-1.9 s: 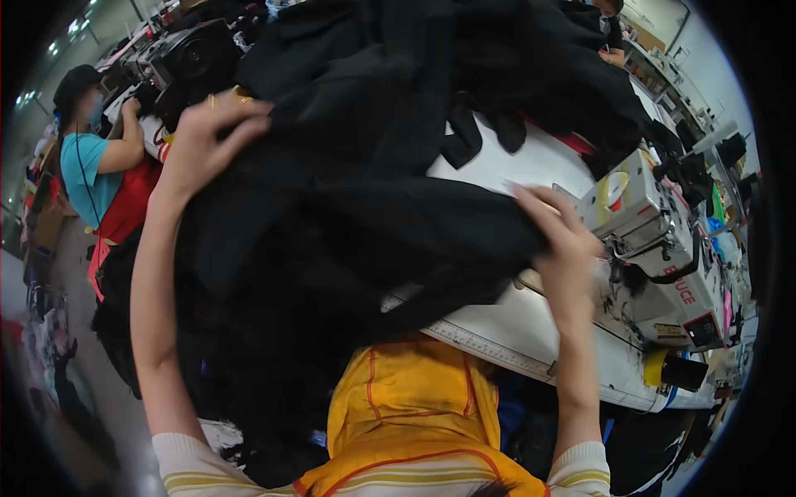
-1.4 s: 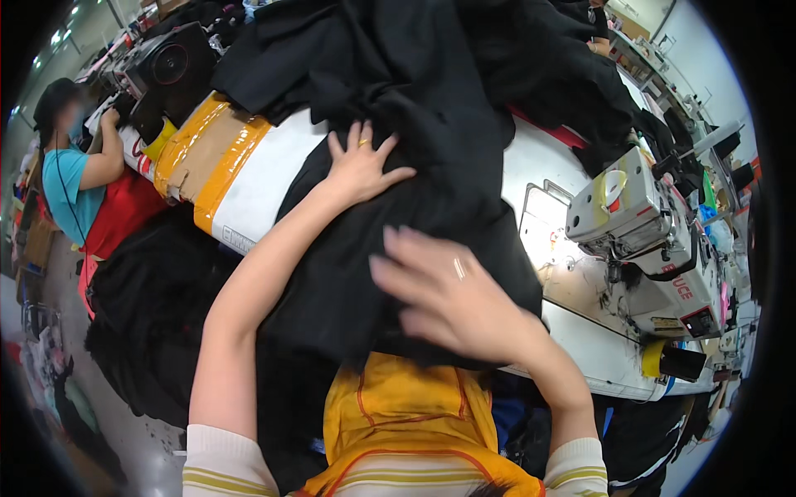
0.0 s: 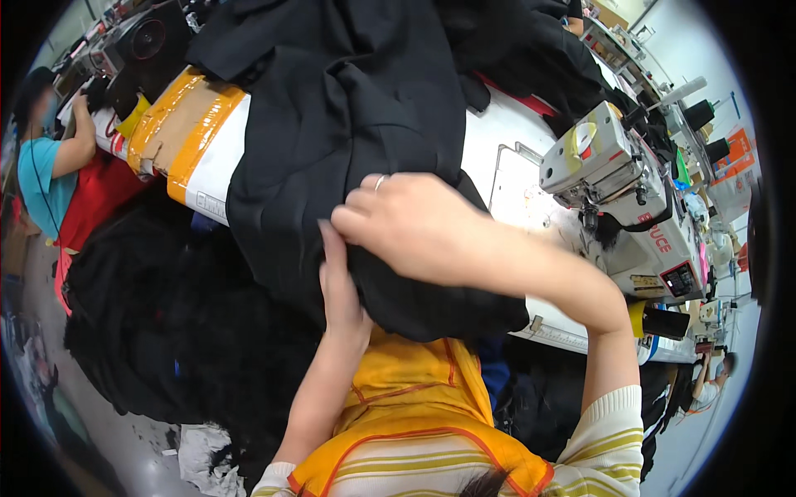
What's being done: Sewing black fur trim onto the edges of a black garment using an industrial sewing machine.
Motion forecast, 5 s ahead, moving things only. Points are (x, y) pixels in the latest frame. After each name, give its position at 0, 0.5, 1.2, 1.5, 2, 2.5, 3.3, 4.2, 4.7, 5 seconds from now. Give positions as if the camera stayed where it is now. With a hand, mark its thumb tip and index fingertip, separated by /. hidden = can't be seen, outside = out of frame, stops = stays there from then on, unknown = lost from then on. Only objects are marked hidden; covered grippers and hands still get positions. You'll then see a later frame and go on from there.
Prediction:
black zippered garment: (354, 162) (363, 158) (365, 209) (360, 181) (436, 150) (442, 130) (443, 105) (444, 132) (377, 102) (362, 92)
bundle of black straps: hidden hidden hidden hidden (530, 413) (530, 413) (530, 413) (530, 413) (515, 425) (523, 411)
left hand: (324, 237)/(359, 220) (269, 233)/(291, 230) (282, 258)/(316, 243) (330, 144)/(318, 106) (470, 103)/(465, 80) (485, 207)/(495, 182) (482, 200)/(498, 192) (396, 184)/(443, 172) (278, 173)/(273, 147) (279, 175)/(273, 147)
right hand: (362, 238)/(359, 224) (324, 128)/(330, 124) (331, 176)/(337, 171) (430, 254)/(412, 244) (499, 269)/(494, 243) (488, 296)/(484, 266) (511, 247)/(506, 230) (526, 285)/(527, 270) (488, 413)/(497, 402) (524, 416)/(528, 408)

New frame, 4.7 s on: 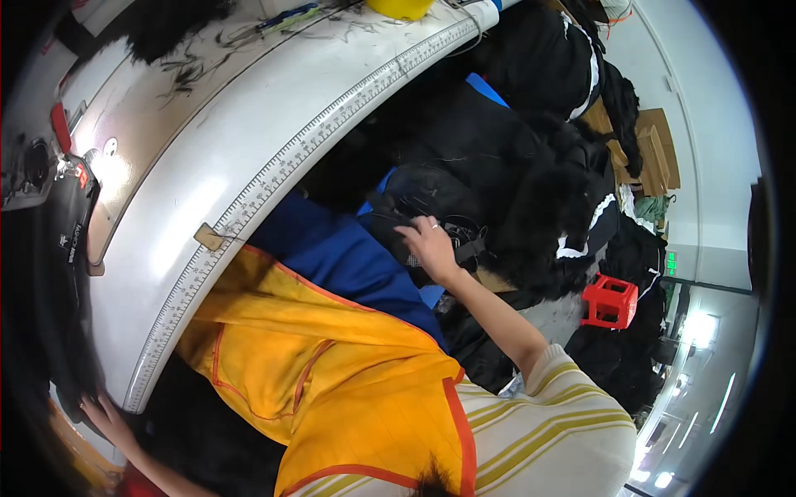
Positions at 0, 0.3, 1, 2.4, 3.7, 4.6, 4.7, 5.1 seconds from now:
black zippered garment: (44, 273) (36, 295) (45, 311) (28, 297) (50, 305) (88, 333) stops
bundle of black straps: (442, 230) (434, 204) hidden hidden hidden hidden hidden hidden
left hand: (96, 391)/(81, 385) (96, 393)/(80, 387) (154, 392)/(131, 372) unknown
right hand: (409, 243)/(401, 227) (447, 198)/(439, 189) (105, 326)/(66, 346) (138, 288)/(98, 302) (130, 352)/(100, 365) (280, 393)/(279, 403) (283, 392)/(282, 402) (282, 383)/(282, 390)

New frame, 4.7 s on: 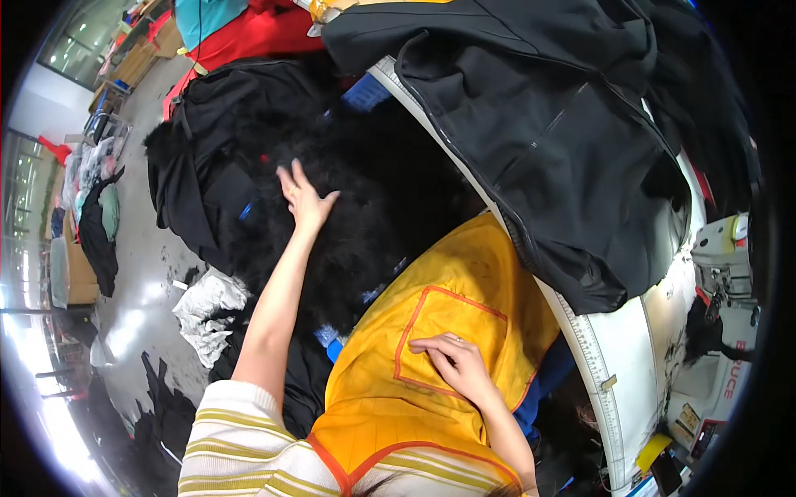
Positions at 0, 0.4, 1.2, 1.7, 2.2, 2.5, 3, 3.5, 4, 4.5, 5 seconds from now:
black zippered garment: (547, 143) (547, 143) (547, 143) (547, 143) (547, 143) (547, 143) (547, 143) (547, 143) (588, 94) (594, 97) (613, 105)
long black fur trim strip: hidden (330, 242) (277, 146) (324, 270) (428, 333) (513, 428) (511, 439) (491, 393) (570, 425) (589, 418) (601, 419)
left hand: (332, 198)/(306, 169) (330, 287)/(344, 283) (243, 139)/(261, 112) (320, 230)/(325, 233) (379, 336)/(398, 320) (469, 374)/(495, 371) (548, 441)/(562, 440) (631, 293)/(651, 275) (622, 228)/(632, 216) (652, 233)/(659, 222) (635, 267)/(647, 269)
right hand: (431, 351)/(419, 345) (435, 349)/(423, 342) (405, 322)/(394, 312) (382, 323)/(346, 294) (491, 377)/(488, 368) (564, 485)/(564, 486) (539, 442)/(551, 426) (650, 377)/(661, 365) (635, 310)/(648, 267) (644, 312)/(647, 279) (645, 327)/(648, 306)

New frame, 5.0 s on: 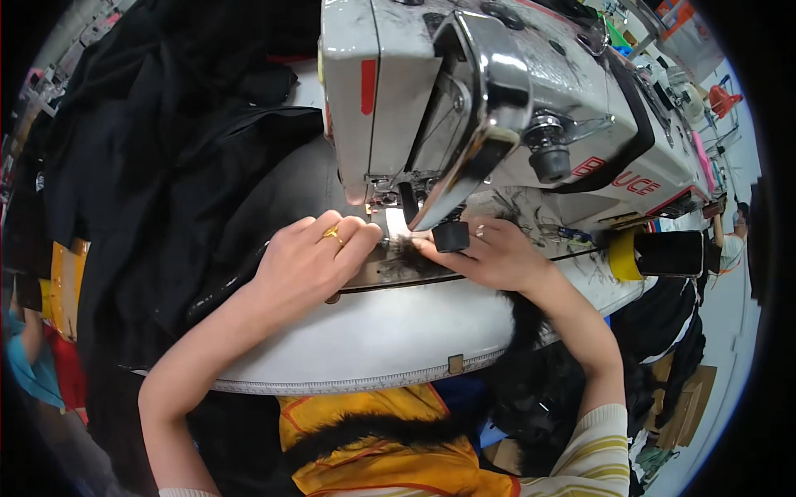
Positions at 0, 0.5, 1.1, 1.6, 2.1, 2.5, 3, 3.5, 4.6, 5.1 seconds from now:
left hand: (351, 255)/(361, 241) (360, 253)/(363, 238) (352, 248)/(358, 241) (342, 245)/(361, 229) (343, 226)/(354, 216) (357, 231)/(354, 216) (352, 236)/(355, 232) (333, 235)/(356, 217) (335, 240)/(358, 218) (331, 231)/(353, 214)
right hand: (447, 253)/(417, 249) (417, 256)/(403, 235) (416, 251)/(395, 239) (404, 238)/(381, 224) (413, 222)/(382, 207) (407, 242)/(382, 224) (400, 239)/(388, 220) (403, 224)/(378, 205) (396, 230)/(389, 219) (403, 229)/(397, 218)

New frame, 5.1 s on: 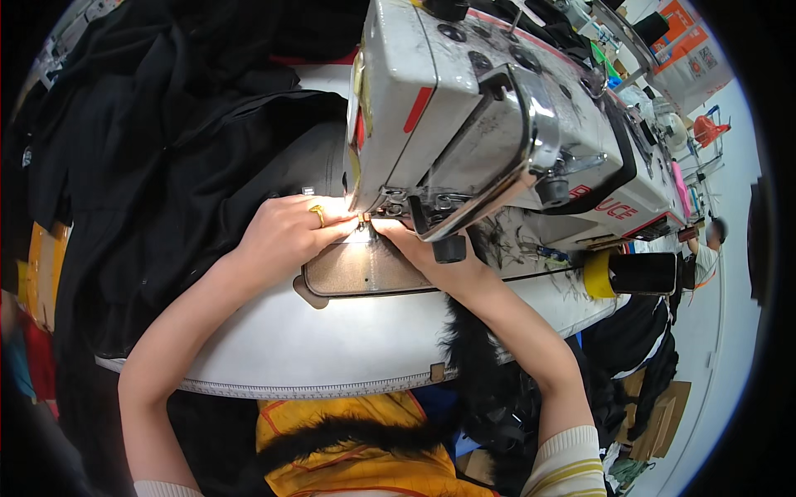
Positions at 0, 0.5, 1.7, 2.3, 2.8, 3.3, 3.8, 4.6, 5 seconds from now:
black zippered garment: (187, 162) (132, 182) (157, 183) (170, 194) (165, 198) (176, 173) (171, 163) (176, 178) (183, 169)
long black fur trim strip: (470, 398) (470, 407) (386, 390) (387, 389) (374, 387) (361, 384) (349, 389) (330, 390) (322, 376)
left hand: (323, 237)/(346, 222) (347, 268)/(362, 244) (349, 257)/(349, 242) (349, 264)/(368, 249) (340, 250)/(345, 241) (338, 227)/(339, 218) (311, 223)/(318, 214) (318, 260)/(338, 243) (322, 234)/(342, 221)
right hand: (392, 240)/(388, 229) (413, 275)/(398, 257) (372, 259)/(371, 262) (396, 264)/(391, 235) (387, 251)/(391, 244) (410, 230)/(415, 232) (407, 227)/(418, 224) (398, 250)/(370, 232) (426, 238)/(431, 242)

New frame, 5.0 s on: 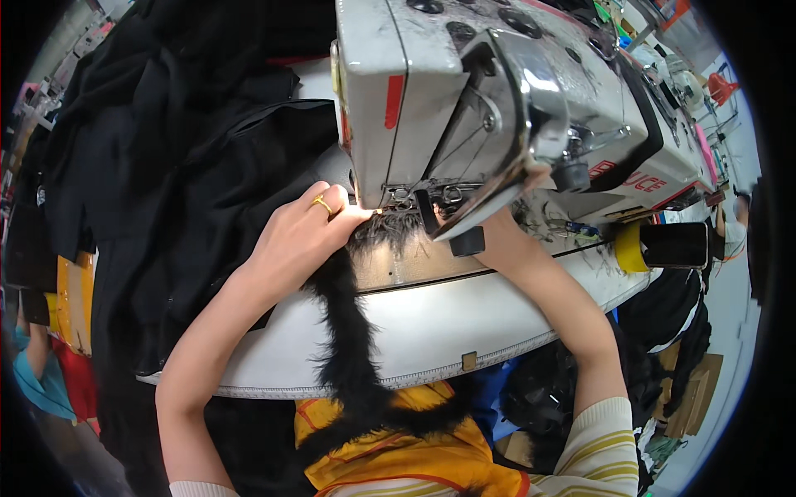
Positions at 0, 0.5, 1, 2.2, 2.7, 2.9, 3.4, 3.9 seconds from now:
black zippered garment: (193, 186) (198, 188) (199, 185) (185, 181) (185, 177) (185, 191) (180, 170) (185, 185)
long black fur trim strip: (352, 373) (352, 371) (351, 372) (342, 365) (343, 362) (343, 369) (314, 359) (302, 372)
left hand: (340, 231)/(358, 216) (333, 231)/(351, 217) (336, 227)/(357, 211) (362, 220)/(363, 210) (358, 207)/(349, 201) (341, 230)/(338, 204) (328, 225)/(338, 202) (355, 230)/(354, 222)
right hand: (449, 223)/(455, 227) (440, 223)/(450, 220) (445, 216)/(449, 219) (475, 202)/(471, 195) (467, 187)/(470, 179) (453, 195)/(440, 174) (460, 216)/(433, 189) (425, 222)/(432, 213)

